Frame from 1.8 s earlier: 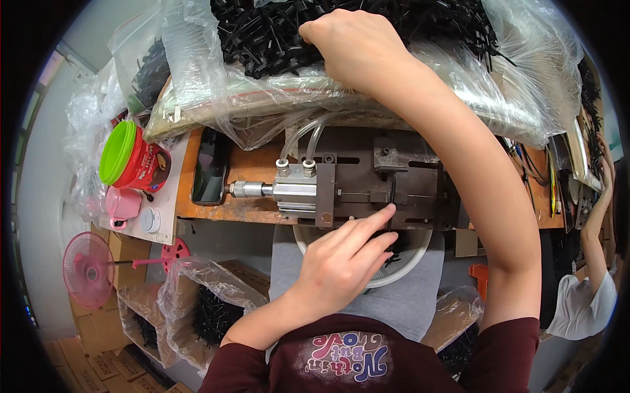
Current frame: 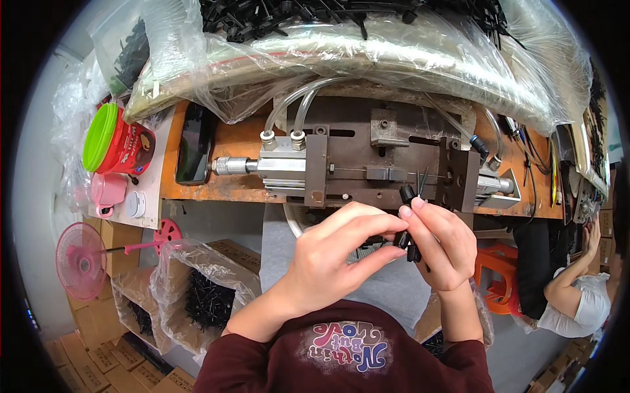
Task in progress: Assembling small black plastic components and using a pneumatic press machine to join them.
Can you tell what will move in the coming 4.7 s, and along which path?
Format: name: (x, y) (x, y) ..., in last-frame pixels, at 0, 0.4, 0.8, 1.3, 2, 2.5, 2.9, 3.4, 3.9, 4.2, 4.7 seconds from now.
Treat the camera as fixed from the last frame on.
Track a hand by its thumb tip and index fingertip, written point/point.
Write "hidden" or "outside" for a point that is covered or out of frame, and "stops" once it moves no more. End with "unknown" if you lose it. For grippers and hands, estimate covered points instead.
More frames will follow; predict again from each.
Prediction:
black plastic stem part: (405, 234) (402, 217) (388, 169) (388, 166) hidden hidden hidden hidden hidden hidden hidden
black plastic stem part: (411, 204) (423, 210) (452, 211) (450, 222) (386, 171) (387, 168) (385, 197) hidden hidden hidden hidden
black plastic stem part: (417, 211) (427, 220) (460, 226) (453, 229) (458, 223) (441, 234) (430, 234) (419, 238) (424, 243) stops
left hand: (395, 255)/(401, 224) (393, 254)/(400, 228) (382, 229)/(386, 213) (380, 225)/(385, 208) (379, 237)/(391, 213) (380, 225)/(387, 204) (396, 274)/(410, 255) (390, 284)/(406, 267) (386, 293)/(399, 279) (387, 292)/(398, 278) (382, 291)/(391, 274)
right hand: (408, 235)/(407, 207) (414, 219)/(420, 205) (438, 218)/(451, 208) (435, 227)/(443, 215) (440, 216)/(449, 201) (429, 235)/(435, 228) (419, 234)/(430, 236) (435, 208)/(418, 207) (449, 209)/(424, 218) (451, 212)/(424, 220) (446, 215)/(423, 220)

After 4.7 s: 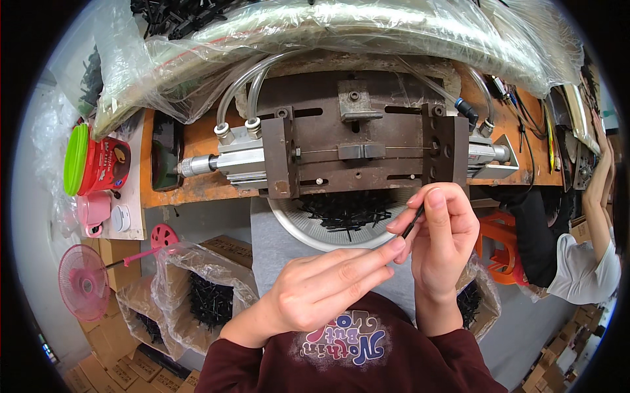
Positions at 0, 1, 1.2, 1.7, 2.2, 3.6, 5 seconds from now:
black plastic stem part: (409, 227) (401, 230) (400, 230) (364, 159) (364, 140) hidden hidden
right hand: (435, 192)/(409, 200) (420, 201)/(401, 203) (418, 201)/(400, 202) (402, 204)/(395, 195) (418, 187)/(421, 181) (377, 214)/(383, 197) outside

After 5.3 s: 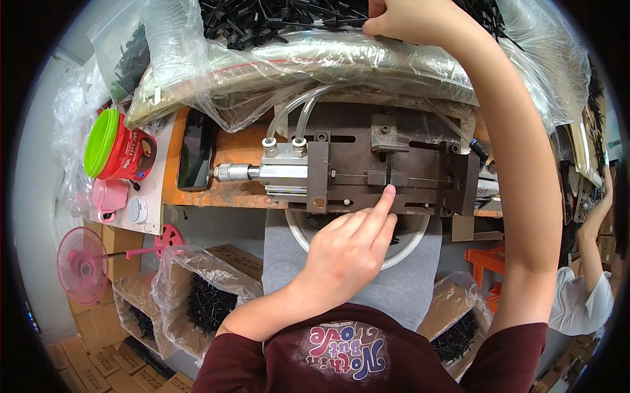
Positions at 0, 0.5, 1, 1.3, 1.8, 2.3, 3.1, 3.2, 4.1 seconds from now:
black plastic stem part: hidden hidden (432, 12) (393, 192) (388, 177) (390, 170) hidden hidden hidden
black plastic stem part: hidden hidden (439, 17) (417, 146) (471, 201) (468, 229) (395, 208) (394, 196) (389, 173)
black plastic stem part: hidden hidden (449, 16) (429, 144) (479, 250) (481, 262) (445, 264) (449, 256) (456, 258)
left hand: (383, 234)/(389, 217) (381, 229)/(386, 212) (385, 230)/(389, 211) (388, 230)/(379, 172) (380, 237)/(387, 217) (381, 230)/(388, 212) (388, 257)/(398, 235) (380, 247)/(392, 225) (383, 237)/(390, 211)
right hand: (379, 26)/(388, 18) (364, 19)/(366, 12) (418, 20)/(423, 6) (411, 176)/(408, 151) (458, 201)/(453, 186) (447, 216)/(464, 204) (422, 228)/(423, 217) (426, 226)/(430, 214) (442, 227)/(454, 211)

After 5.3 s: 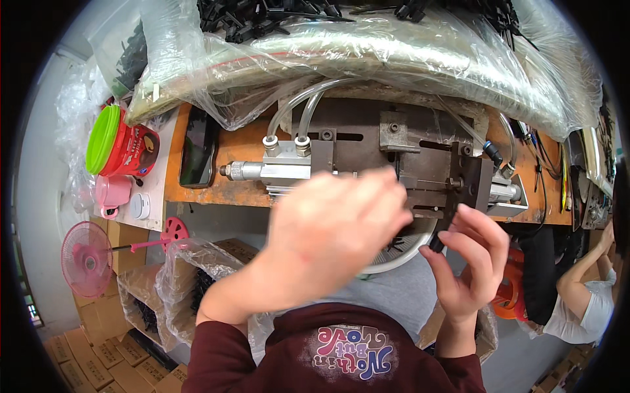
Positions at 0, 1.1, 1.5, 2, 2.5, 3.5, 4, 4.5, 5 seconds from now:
black plastic stem part: (446, 218) (395, 195) hidden hidden hidden hidden hidden hidden hidden
black plastic stem part: hidden (325, 32) (397, 184) (398, 171) (399, 172) hidden hidden hidden hidden
black plastic stem part: hidden outside (417, 8) (412, 31) (468, 178) (398, 170) (393, 202) hidden hidden
black plastic stem part: hidden hidden hidden (421, 36) (474, 168) (465, 220) (413, 192) (397, 171) (405, 202)
black plastic stem part: hidden (350, 18) (350, 18) (350, 18) (350, 18) (350, 18) (350, 18) (353, 20) (342, 103)
left hand: (390, 213)/(389, 190) (324, 41)/(336, 7) (392, 255)/(398, 218) (389, 233)/(396, 214) (396, 239)/(399, 215) (391, 233)/(394, 215) (345, 58)/(340, 46) (328, 18)/(333, 5) (360, 172)/(333, 132)
right hand: (422, 247)/(446, 235) (440, 160)/(452, 140) (419, 7)/(424, 10) (434, 35)/(416, 15) (464, 155)/(456, 127) (417, 244)/(438, 230) (402, 242)/(413, 230) (388, 232)/(395, 220) (420, 41)/(421, 13)

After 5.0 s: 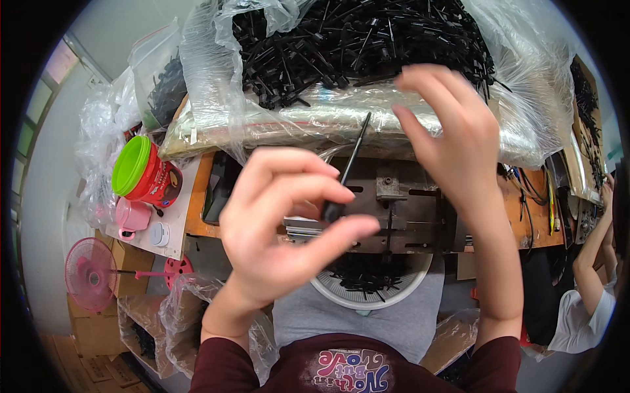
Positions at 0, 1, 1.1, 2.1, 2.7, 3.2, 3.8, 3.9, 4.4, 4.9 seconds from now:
black plastic stem part: (348, 169) (399, 224) (399, 225) (391, 217) (391, 214) hidden hidden hidden hidden hidden
black plastic stem part: hidden (402, 79) (402, 81) (479, 118) (467, 196) (393, 225) (391, 212) (391, 212) (391, 212) hidden
black plastic stem part: hidden hidden hidden hidden hidden hidden (452, 107) (456, 107) (483, 102) (480, 207)
left hand: (359, 214)/(342, 187) (387, 277)/(392, 261) (388, 277)/(393, 261) (389, 267)/(388, 253) (389, 268)/(391, 250) (387, 276)/(396, 254) (385, 264)/(387, 250) (385, 264)/(386, 250) (386, 264)/(389, 250) (378, 301)/(375, 273)
right hand: (404, 112)/(405, 90) (408, 85)/(407, 69) (411, 87)/(410, 72) (495, 130)/(491, 115) (492, 159)/(477, 171) (431, 121)/(450, 92) (454, 113)/(457, 101) (464, 115)/(467, 103) (491, 115)/(494, 103) (475, 204)/(474, 189)

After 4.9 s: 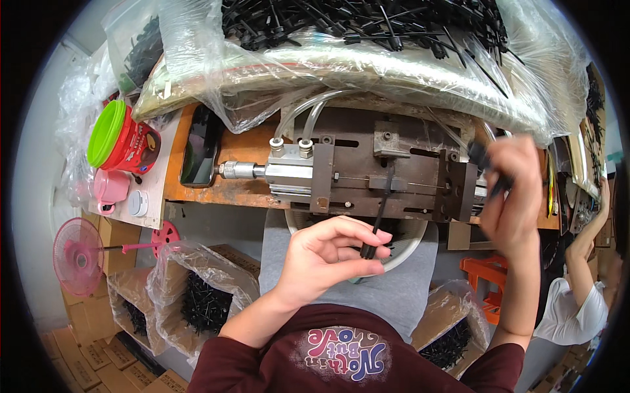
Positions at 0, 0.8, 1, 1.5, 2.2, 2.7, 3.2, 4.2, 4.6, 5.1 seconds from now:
black plastic stem part: (380, 216) (349, 287) (382, 268) (392, 254) (383, 275) (391, 258) (376, 290) (379, 299) (398, 257) (410, 258)
black plastic stem part: hidden (384, 203) (389, 182) (390, 175) hidden hidden hidden hidden hidden hidden
black plastic stem part: hidden hidden (480, 240) (460, 234) (386, 185) (390, 175) hidden hidden hidden hidden
black plastic stem part: hidden hidden hidden (464, 236) (446, 235) (449, 246) (393, 191) hidden hidden hidden
black plastic stem part: (494, 175) (464, 257) (493, 237) (472, 231) (461, 232) (467, 238) (464, 231) (408, 208) (390, 175) (388, 190)
left hand: (374, 272)/(372, 241) (377, 256)/(386, 229) (376, 239)/(384, 221) (382, 235)/(389, 216) (375, 242)/(383, 227) (378, 238)/(386, 218) (381, 256)/(388, 236) (379, 264)/(394, 245) (377, 234)/(384, 217) (394, 271)/(395, 254)
right hand: (487, 171)/(490, 153) (446, 236)/(455, 231) (474, 241)/(469, 237) (459, 231)/(452, 236) (457, 229)/(435, 240) (459, 238)/(444, 239) (466, 230)/(440, 236) (428, 237)/(421, 221) (428, 252)/(424, 239) (427, 253)/(429, 243)

